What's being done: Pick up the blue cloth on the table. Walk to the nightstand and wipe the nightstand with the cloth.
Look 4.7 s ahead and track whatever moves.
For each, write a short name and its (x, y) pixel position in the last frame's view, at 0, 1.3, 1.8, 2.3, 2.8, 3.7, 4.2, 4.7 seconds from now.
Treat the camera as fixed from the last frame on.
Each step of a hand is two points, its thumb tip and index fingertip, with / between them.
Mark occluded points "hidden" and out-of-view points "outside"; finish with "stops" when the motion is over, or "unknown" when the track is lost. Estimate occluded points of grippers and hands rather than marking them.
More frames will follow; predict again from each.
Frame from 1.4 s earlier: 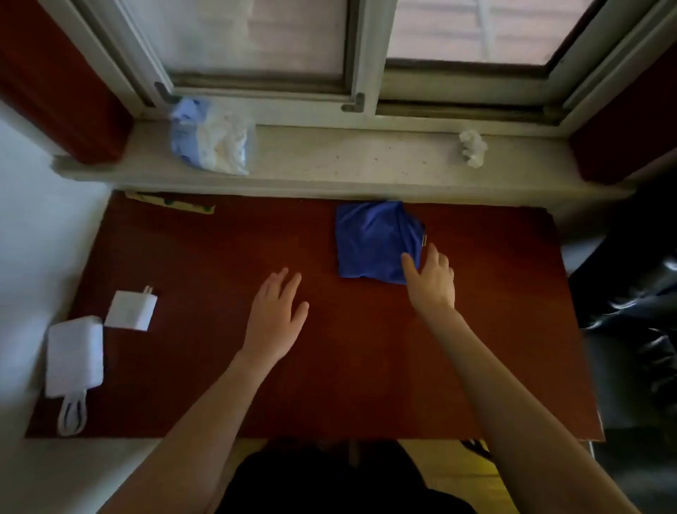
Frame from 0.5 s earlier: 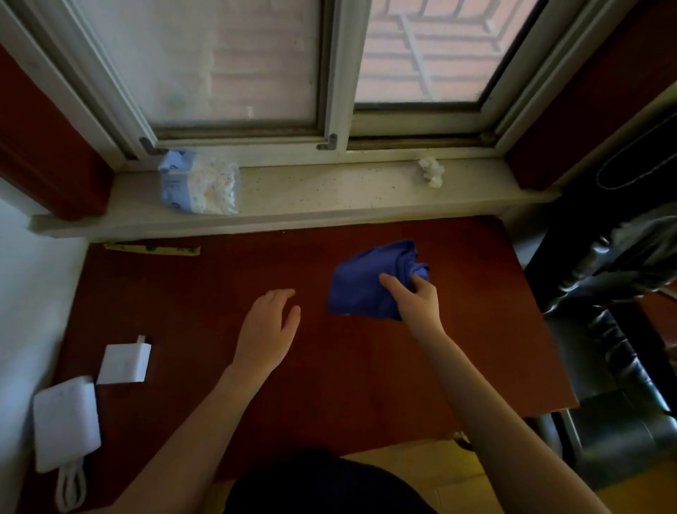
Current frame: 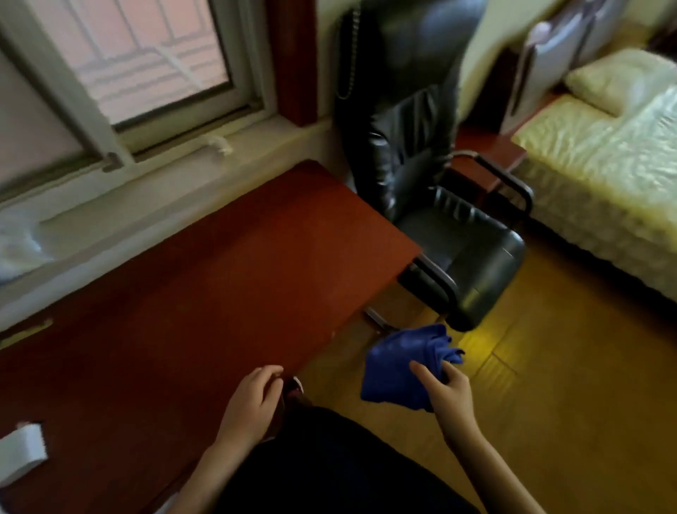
blue cloth: (406, 366) outside outside outside (632, 101) (496, 141) (490, 134) (457, 135)
left hand: (281, 376)/(284, 365) (607, 263)/(605, 267) (640, 231)/(639, 235) (595, 194)/(601, 195) (558, 134)/(545, 136) (471, 170)/(458, 170) stops
right hand: (412, 365)/(412, 367) outside outside outside (619, 115)/(625, 116) (491, 159)/(481, 150) (487, 150)/(478, 143) (451, 146)/(441, 138)

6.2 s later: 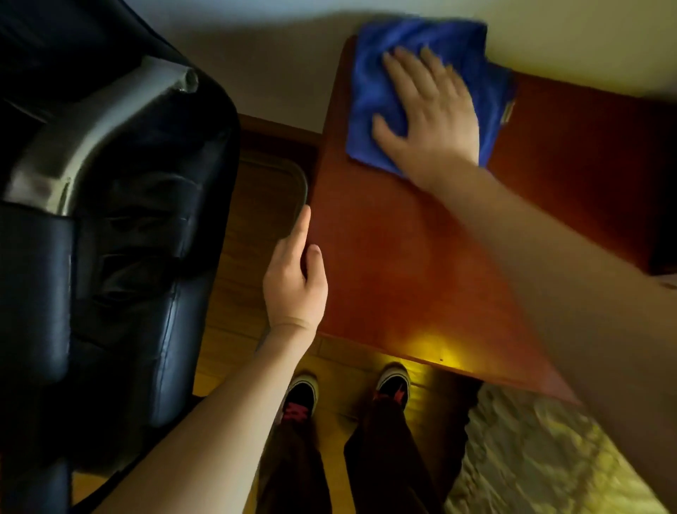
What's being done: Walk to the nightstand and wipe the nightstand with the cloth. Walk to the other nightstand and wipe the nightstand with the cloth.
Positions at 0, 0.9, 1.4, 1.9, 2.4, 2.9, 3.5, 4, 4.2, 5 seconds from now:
blue cloth: (425, 95) (595, 177) (494, 294) (472, 289) outside hidden hidden hidden hidden hidden
left hand: (311, 245)/(301, 209) (314, 245)/(304, 208) (313, 245)/(302, 209) (313, 275)/(293, 241) outside/(268, 475) unknown
right hand: (380, 123)/(393, 66) (546, 199)/(576, 150) (436, 310)/(471, 259) (468, 329)/(535, 329) unknown

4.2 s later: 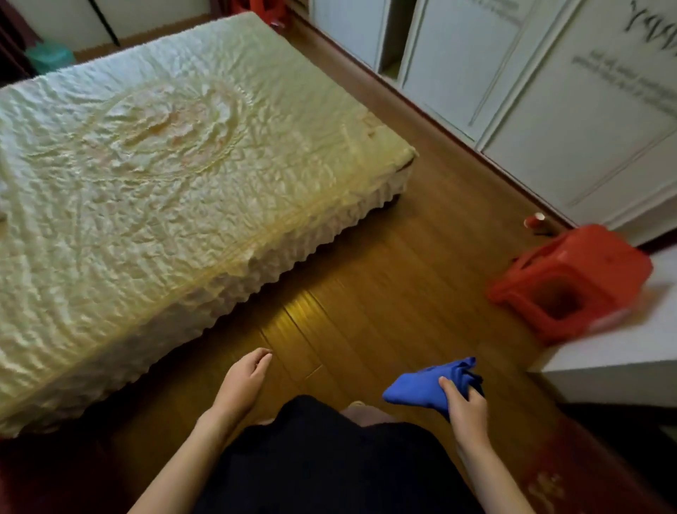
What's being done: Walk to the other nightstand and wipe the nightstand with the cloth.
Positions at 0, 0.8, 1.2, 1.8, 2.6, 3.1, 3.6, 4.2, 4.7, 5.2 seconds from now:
blue cloth: (435, 386) (525, 195) (567, 146) (481, 39) outside outside outside outside outside outside
left hand: (272, 355)/(275, 351) (394, 158)/(397, 165) (462, 95)/(461, 104) (430, 75)/(430, 82) outside outside outside outside outside outside
right hand: (442, 379)/(446, 374) (535, 192)/(535, 199) (576, 136)/(576, 149) (488, 31)/(485, 36) outside outside outside outside outside outside

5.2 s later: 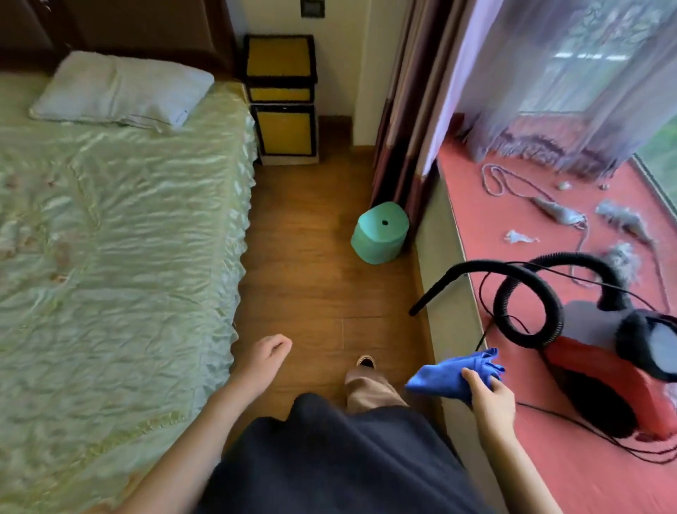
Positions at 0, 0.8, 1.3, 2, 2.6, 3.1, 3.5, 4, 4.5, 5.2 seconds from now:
blue cloth: (455, 376) (370, 145) (370, 86) (308, 17) (297, 55) (298, 40) (289, 60) (282, 63) (261, 38) (256, 49)
left hand: (288, 342)/(296, 351) (268, 169)/(274, 173) (277, 83)/(281, 87) (261, 41)/(259, 47) (247, 63)/(245, 72) (246, 64)/(243, 71) stops
right hand: (465, 372)/(465, 387) (379, 142)/(383, 151) (375, 80)/(377, 88) (311, 12)/(312, 14) (290, 62)/(296, 55) (285, 39)/(286, 37) (277, 64)/(275, 64) (271, 69)/(268, 68) (248, 39)/(246, 38) (243, 53)/(239, 54)

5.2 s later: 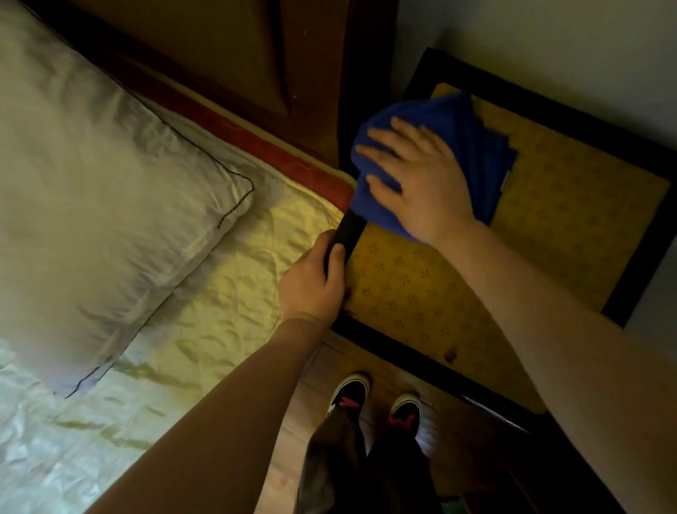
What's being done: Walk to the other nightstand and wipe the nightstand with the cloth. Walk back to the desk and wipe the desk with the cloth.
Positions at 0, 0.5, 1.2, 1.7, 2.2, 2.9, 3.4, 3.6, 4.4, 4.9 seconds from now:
blue cloth: (434, 164) (456, 301) (536, 320) (487, 336) (533, 479) hidden hidden hidden outside outside
left hand: (338, 245)/(338, 230) (338, 244)/(336, 229) (334, 244)/(330, 228) (339, 251)/(333, 250) (279, 436)/(287, 372) unknown
right hand: (373, 175)/(366, 149) (402, 305)/(396, 269) (477, 306)/(485, 271) (510, 379)/(578, 367) (578, 502)/(570, 458) unknown

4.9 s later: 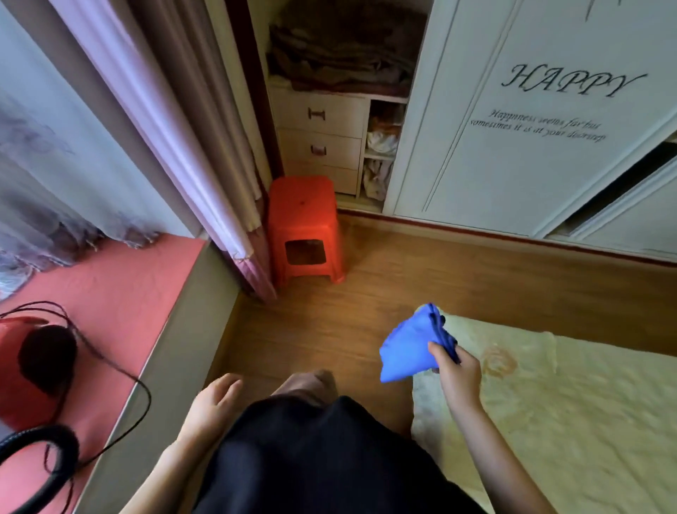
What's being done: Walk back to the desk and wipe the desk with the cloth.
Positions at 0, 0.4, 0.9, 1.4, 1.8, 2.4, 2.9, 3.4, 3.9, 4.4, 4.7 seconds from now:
blue cloth: (416, 344) (441, 223) (553, 247) outside outside outside outside outside outside outside outside
left hand: (240, 384)/(246, 387) (309, 229)/(311, 237) (465, 158)/(462, 165) (567, 136)/(567, 144) outside outside outside outside outside outside outside
right hand: (430, 349)/(435, 364) (453, 228)/(453, 233) (563, 249)/(553, 260) outside outside outside outside outside outside outside outside

